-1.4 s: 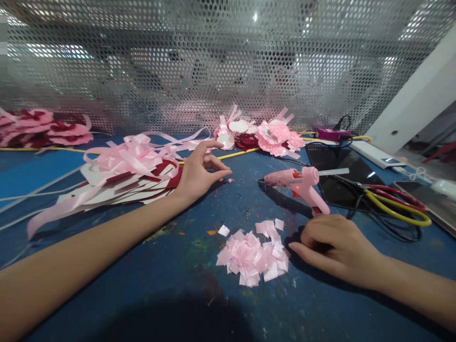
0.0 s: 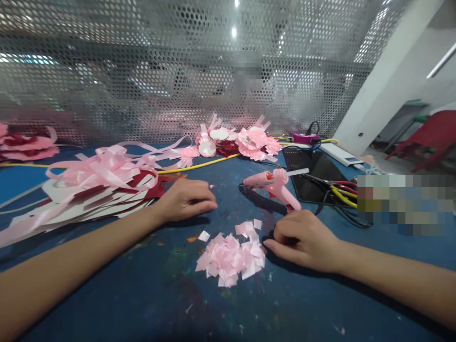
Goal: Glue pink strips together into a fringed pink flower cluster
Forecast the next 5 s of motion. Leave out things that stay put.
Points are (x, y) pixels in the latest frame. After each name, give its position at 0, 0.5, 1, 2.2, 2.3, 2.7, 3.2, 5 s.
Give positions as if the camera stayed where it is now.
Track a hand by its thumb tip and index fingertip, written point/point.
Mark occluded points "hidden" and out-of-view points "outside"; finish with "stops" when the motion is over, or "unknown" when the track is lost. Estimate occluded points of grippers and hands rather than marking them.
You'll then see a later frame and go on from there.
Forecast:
pink hot glue gun: (271, 183) (271, 183) (271, 183) (278, 175) (276, 177) (276, 179) (303, 189) hidden
small pink ribbon square: (204, 237) (210, 224) (215, 211) (229, 214) (230, 212) (228, 210) (229, 204) (226, 208)
left hand: (216, 205)/(212, 209) (214, 245)/(201, 234) (222, 197)/(210, 210) (231, 199)/(231, 203) (229, 194)/(228, 201) (225, 195)/(219, 198) (223, 187)/(225, 191) (227, 206)/(229, 207)
right hand: (267, 245)/(284, 252) (266, 246)/(281, 253) (282, 226)/(299, 242) (278, 190)/(275, 191) (279, 189)/(274, 187) (277, 196)/(277, 186) (287, 199)/(282, 198) unknown

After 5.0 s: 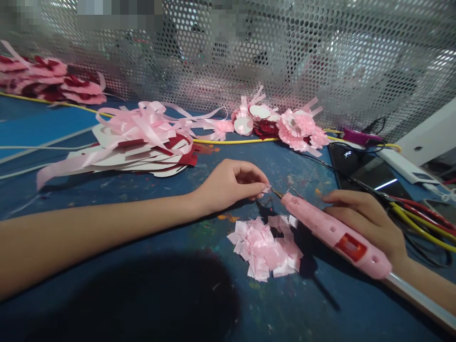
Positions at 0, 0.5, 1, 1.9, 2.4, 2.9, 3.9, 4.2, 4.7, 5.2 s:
pink hot glue gun: hidden hidden (331, 236) (325, 184) (330, 178) stops
small pink ribbon square: (266, 190) (267, 192) (267, 193) (267, 187) (269, 199) (273, 204) (274, 202) (275, 200) stops
left hand: (269, 189)/(268, 190) (269, 191)/(270, 192) (269, 192)/(270, 193) (269, 186)/(267, 185) (270, 197)/(270, 195) (272, 204)/(274, 202) (277, 204)/(274, 202) (273, 202)/(275, 200) (275, 203)/(277, 189) (275, 202)/(276, 187)

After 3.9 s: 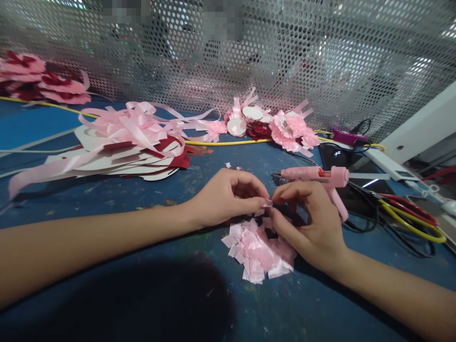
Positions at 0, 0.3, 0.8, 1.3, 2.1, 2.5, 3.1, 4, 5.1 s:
small pink ribbon square: (268, 203) (269, 201) (271, 199) (272, 202) (270, 207) (267, 214) (269, 222) (238, 170) (236, 163)
left hand: (270, 205)/(268, 204) (267, 204)/(269, 201) (269, 205)/(271, 191) (269, 204)/(270, 189) (264, 208)/(273, 196) (260, 212)/(273, 208) (263, 217)/(263, 216) (241, 166)/(242, 170) (236, 153)/(238, 156)
right hand: (275, 211)/(282, 202) (276, 210)/(283, 203) (279, 207)/(290, 201) (280, 208)/(289, 203) (277, 215)/(285, 209) (273, 217)/(279, 211) (276, 217)/(280, 212) (279, 220)/(286, 214) (281, 219)/(284, 231)

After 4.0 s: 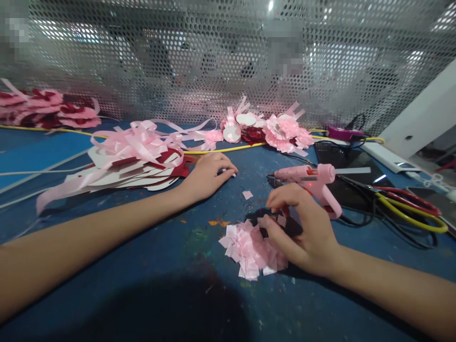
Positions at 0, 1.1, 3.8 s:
left hand: (235, 171)/(238, 175) (229, 160)/(232, 163) (275, 257)/(263, 246)
right hand: (269, 219)/(272, 213) (268, 218)/(270, 229) (281, 254)/(269, 246)

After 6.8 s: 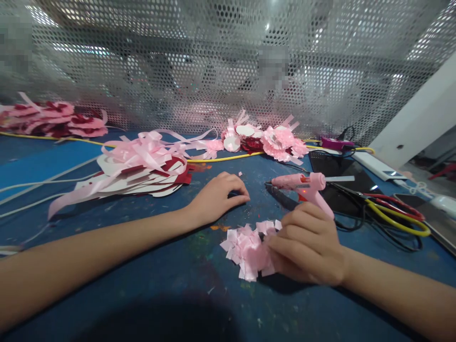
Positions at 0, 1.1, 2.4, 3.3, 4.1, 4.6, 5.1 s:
pink hot glue gun: (304, 184) (307, 188) (305, 226) (299, 223) (303, 184) stops
small pink ribbon square: hidden (247, 195) (251, 197) (253, 199) (253, 200) (256, 205) (255, 207)
left hand: (250, 199)/(247, 200) (249, 194)/(251, 193) (252, 197)/(247, 185) (254, 200)/(248, 185) (255, 200)/(248, 187) (256, 206)/(248, 190) (257, 209)/(249, 191)
right hand: (270, 245)/(269, 246) (310, 207)/(311, 200) (310, 230)/(306, 226) (307, 229)/(302, 224) (315, 201)/(319, 187) (292, 233)/(290, 231) (264, 210)/(262, 204)

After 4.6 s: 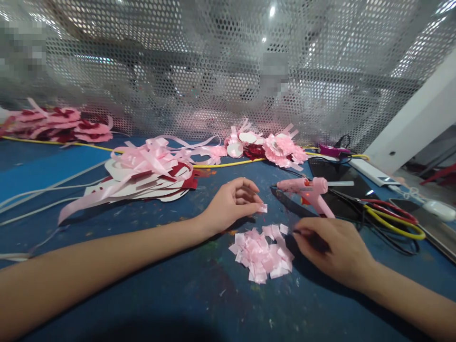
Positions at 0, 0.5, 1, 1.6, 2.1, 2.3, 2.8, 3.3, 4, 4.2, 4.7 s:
small pink ribbon square: (264, 208) (263, 210) (265, 214) (267, 213) (267, 216) (268, 216) (267, 219) (267, 222) stops
left hand: (263, 209)/(254, 194) (264, 211)/(256, 195) (267, 215)/(258, 199) (264, 214)/(260, 200) (260, 218)/(265, 207) (260, 217)/(265, 206) (261, 219)/(266, 206) (262, 220)/(269, 211) (263, 227)/(270, 225) (262, 227)/(269, 227) (263, 230)/(265, 234)
right hand: (297, 235)/(295, 233) (270, 214)/(267, 207) (271, 216)/(268, 216) (274, 216)/(271, 217) (272, 219)/(273, 220) (272, 219)/(274, 222) (272, 221)/(273, 224) (269, 225)/(270, 225) (270, 227)/(273, 231) (271, 229)/(274, 235) (271, 233)/(273, 236)

